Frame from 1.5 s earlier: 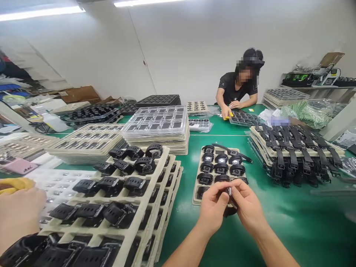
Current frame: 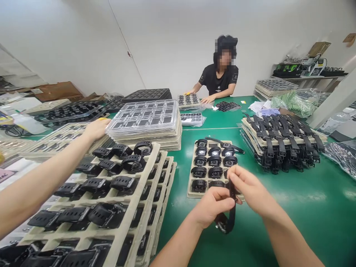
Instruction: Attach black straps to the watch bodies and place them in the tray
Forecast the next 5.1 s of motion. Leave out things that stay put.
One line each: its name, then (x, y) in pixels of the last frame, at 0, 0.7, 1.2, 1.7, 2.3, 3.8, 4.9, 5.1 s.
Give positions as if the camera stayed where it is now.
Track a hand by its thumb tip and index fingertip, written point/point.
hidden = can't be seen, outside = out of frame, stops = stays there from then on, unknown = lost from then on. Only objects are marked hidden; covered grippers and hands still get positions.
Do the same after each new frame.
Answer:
black smartwatch with strap: (227, 211) (229, 203) (229, 200) (233, 189) (234, 186) (227, 182) (233, 185) (234, 189)
left hand: (237, 200)/(238, 207) (228, 195)/(238, 205) (233, 196)/(238, 202) (232, 194)/(235, 184) (230, 193)/(236, 189) (224, 179)/(221, 174) (232, 188)/(225, 180) (230, 190)/(229, 184)
right hand: (228, 172)/(232, 184) (228, 155)/(227, 162) (227, 154)/(227, 159) (232, 185)/(230, 185) (236, 181)/(231, 189) (227, 177)/(221, 177) (246, 175)/(230, 166) (240, 178)/(234, 181)

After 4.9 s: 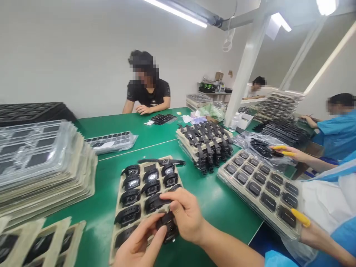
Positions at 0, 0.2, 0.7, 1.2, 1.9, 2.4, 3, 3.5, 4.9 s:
black smartwatch with strap: (167, 221) (170, 225) (161, 230) (158, 231) (162, 231) (170, 226) (169, 225) (171, 227) (162, 223)
black smartwatch with strap: (164, 162) (164, 162) (164, 162) (164, 162) (164, 162) (164, 162) (164, 162) (164, 162) (171, 163)
left hand: (168, 224)/(164, 214) (166, 229)/(167, 217) (159, 228)/(163, 214) (158, 227)/(157, 218) (162, 226)/(162, 214) (160, 228)/(168, 211) (156, 227)/(164, 222) (158, 229)/(166, 231) (156, 240)/(166, 232)
right hand: (174, 203)/(160, 198) (172, 208)/(169, 213) (167, 218)/(161, 223) (164, 218)/(158, 220) (165, 218)/(154, 221) (163, 211)/(154, 210) (157, 220)/(159, 214) (156, 223)/(160, 220) (163, 161)/(164, 157)

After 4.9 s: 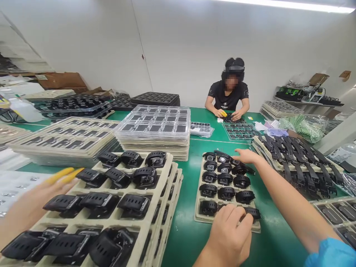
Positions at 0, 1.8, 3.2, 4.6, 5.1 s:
black smartwatch with strap: (249, 214) (262, 226) hidden hidden hidden
black smartwatch with strap: (237, 162) (253, 242) (260, 221) (263, 241) (271, 245)
left hand: (244, 224)/(252, 224) (239, 208)/(238, 205) (256, 223)/(255, 211) (259, 218)/(257, 220) (262, 224)/(268, 238)
right hand: (232, 157)/(232, 153) (264, 238)/(245, 228) (253, 205)/(254, 221) (252, 207)/(240, 204) (269, 192)/(260, 200)

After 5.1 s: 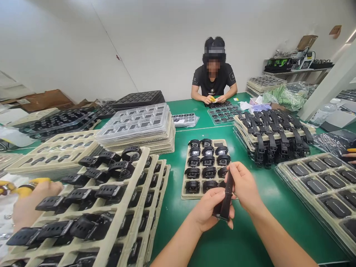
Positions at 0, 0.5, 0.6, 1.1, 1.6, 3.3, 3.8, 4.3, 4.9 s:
black smartwatch with strap: (225, 204) (226, 205) (228, 202) (219, 180) (207, 185) (218, 183) (220, 185) (222, 186) (219, 190)
left hand: (226, 191)/(234, 201) (228, 195)/(237, 206) (230, 194)/(236, 201) (217, 191)/(220, 181) (213, 185)/(219, 186) (222, 196)/(218, 179) unknown
right hand: (230, 163)/(228, 172) (231, 161)/(229, 170) (232, 163)/(228, 167) (219, 172)/(216, 177) (217, 181)/(210, 186) unknown

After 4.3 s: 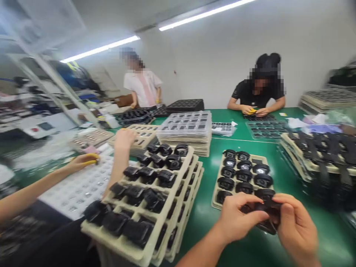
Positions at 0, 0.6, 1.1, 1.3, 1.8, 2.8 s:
black smartwatch with strap: (268, 208) (264, 210) (261, 210) (259, 208) stops
left hand: (271, 217)/(266, 203) (263, 210)/(263, 200) (264, 213)/(260, 199) (264, 211)/(260, 198) (264, 205)/(259, 196) (263, 204)/(259, 197)

